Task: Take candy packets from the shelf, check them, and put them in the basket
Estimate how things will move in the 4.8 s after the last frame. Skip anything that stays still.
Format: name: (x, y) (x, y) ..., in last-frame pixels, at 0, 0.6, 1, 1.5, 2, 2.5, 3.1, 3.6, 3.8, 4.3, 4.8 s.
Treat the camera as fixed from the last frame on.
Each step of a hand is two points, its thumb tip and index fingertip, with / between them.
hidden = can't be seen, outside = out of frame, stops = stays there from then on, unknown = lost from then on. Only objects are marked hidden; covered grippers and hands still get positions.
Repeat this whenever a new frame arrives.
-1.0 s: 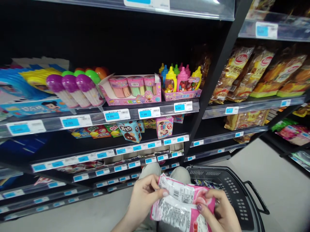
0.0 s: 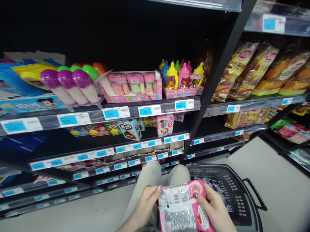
pink peach gummy packet: (183, 208) (184, 211) (184, 212) (185, 202) (177, 196) (177, 194) (177, 194) (178, 196) (179, 199) (184, 201) (170, 206)
left hand: (162, 186)/(160, 205) (167, 203)/(165, 218) (157, 195)/(153, 211) (166, 208)/(171, 186) (164, 184)/(166, 174) (163, 183)/(165, 172) (164, 186)/(165, 171) (165, 185)/(167, 174) (166, 187)/(168, 175) (171, 191)/(170, 200) (158, 174)/(159, 180)
right hand: (195, 192)/(190, 188) (196, 191)/(191, 191) (199, 191)/(196, 198) (201, 182)/(194, 180) (202, 206)/(201, 185) (201, 198)/(199, 189) (200, 189)/(200, 185) (200, 196)/(196, 189) (195, 197)/(195, 198) (202, 191)/(201, 199) (185, 205)/(181, 209)

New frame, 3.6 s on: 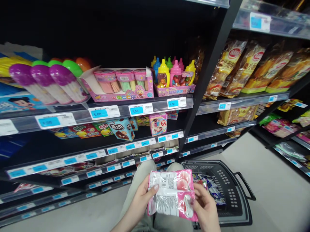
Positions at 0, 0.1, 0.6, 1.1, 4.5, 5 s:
pink peach gummy packet: (172, 194) (173, 197) (179, 199) (164, 205) (199, 194) (199, 194)
left hand: (159, 184)/(161, 173) (159, 187)/(162, 174) (164, 190)/(164, 199) (151, 174)/(153, 179) (102, 163)/(108, 161) (89, 182)/(92, 182)
right hand: (193, 193)/(189, 186) (188, 194)/(188, 195) (195, 188)/(195, 196) (178, 203)/(175, 207) unknown

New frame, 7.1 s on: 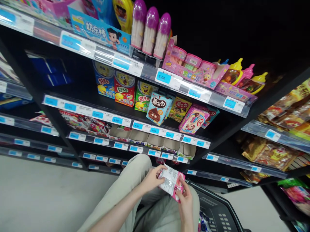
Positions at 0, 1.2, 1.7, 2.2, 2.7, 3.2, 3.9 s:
pink peach gummy packet: (171, 182) (168, 188) (172, 198) (174, 190) (173, 181) (174, 187) (173, 188)
left hand: (163, 180)/(167, 170) (163, 183)/(166, 176) (166, 188)/(167, 190) (169, 179)/(167, 182) (164, 170)/(161, 176) (167, 185)/(169, 180) (164, 175)/(166, 178)
right hand: (177, 188)/(180, 178) (174, 187)/(173, 191) (178, 196)/(178, 202) (182, 191)/(181, 191) (180, 187)/(179, 187) (183, 191)/(181, 191) (180, 191)/(179, 193)

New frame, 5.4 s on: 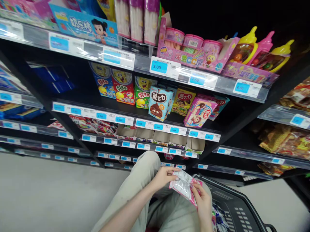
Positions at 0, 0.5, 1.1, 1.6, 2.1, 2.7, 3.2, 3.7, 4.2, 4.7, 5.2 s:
pink peach gummy packet: (185, 185) (183, 183) (181, 184) (180, 184) (181, 184) (181, 183) (180, 180) stops
left hand: (179, 178)/(180, 172) (175, 172)/(175, 176) (176, 173)/(174, 175) (174, 172)/(172, 167) (177, 176)/(180, 177) (175, 170)/(177, 175) (170, 164)/(169, 171) (170, 163)/(168, 174) stops
right hand: (192, 187)/(191, 187) (191, 186)/(189, 189) (191, 185)/(192, 184) (192, 186)/(194, 180) (195, 189)/(198, 177) (195, 185)/(197, 180) (191, 186)/(192, 184) (194, 187)/(191, 183) (192, 188)/(190, 183) (192, 186)/(192, 185) (193, 187)/(194, 179)

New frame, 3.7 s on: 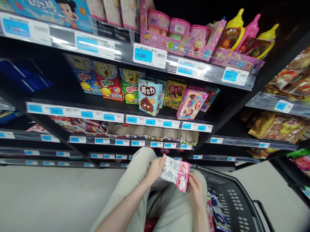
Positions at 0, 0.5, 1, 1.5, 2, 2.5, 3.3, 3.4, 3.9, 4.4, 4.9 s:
pink peach gummy packet: (175, 173) (175, 171) (175, 173) (175, 172) (176, 174) (176, 172) (179, 170) (179, 170) (179, 169) (187, 171) (195, 171)
left hand: (165, 157)/(164, 167) (165, 156)/(162, 166) (166, 157)/(163, 167) (166, 156)/(163, 167) (167, 157)/(164, 167) (166, 156)/(166, 167) (170, 165)/(171, 162) (170, 164)/(170, 162) (168, 161)/(168, 160) (162, 154)/(175, 156) (190, 199)/(195, 178)
right hand: (190, 177)/(187, 173) (187, 178)/(185, 174) (188, 176)/(187, 175) (188, 177)/(189, 169) (186, 176)/(184, 177) (187, 178)/(186, 177) (191, 175)/(195, 169) (191, 175)/(194, 169) (191, 174)/(192, 173) (198, 176)/(198, 173) (200, 176)/(201, 174)

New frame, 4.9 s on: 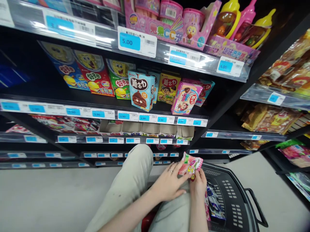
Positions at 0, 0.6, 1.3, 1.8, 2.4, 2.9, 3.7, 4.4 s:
pink peach gummy packet: (191, 166) (192, 167) (187, 165) (187, 165) (187, 165) (187, 165) (186, 165) (179, 167)
left hand: (186, 193)/(191, 172) (186, 187)/(189, 172) (179, 182)/(185, 170) (178, 179)/(185, 170) (179, 179)/(184, 170) (177, 179)/(185, 168) (177, 179)/(184, 166) (170, 164)/(170, 165)
right hand: (195, 170)/(197, 168) (196, 170)/(198, 168) (195, 169)/(197, 167) (195, 169)/(197, 167) (195, 169)/(196, 167) (195, 170)/(196, 167) (195, 169)/(195, 166) (191, 170)/(190, 169)

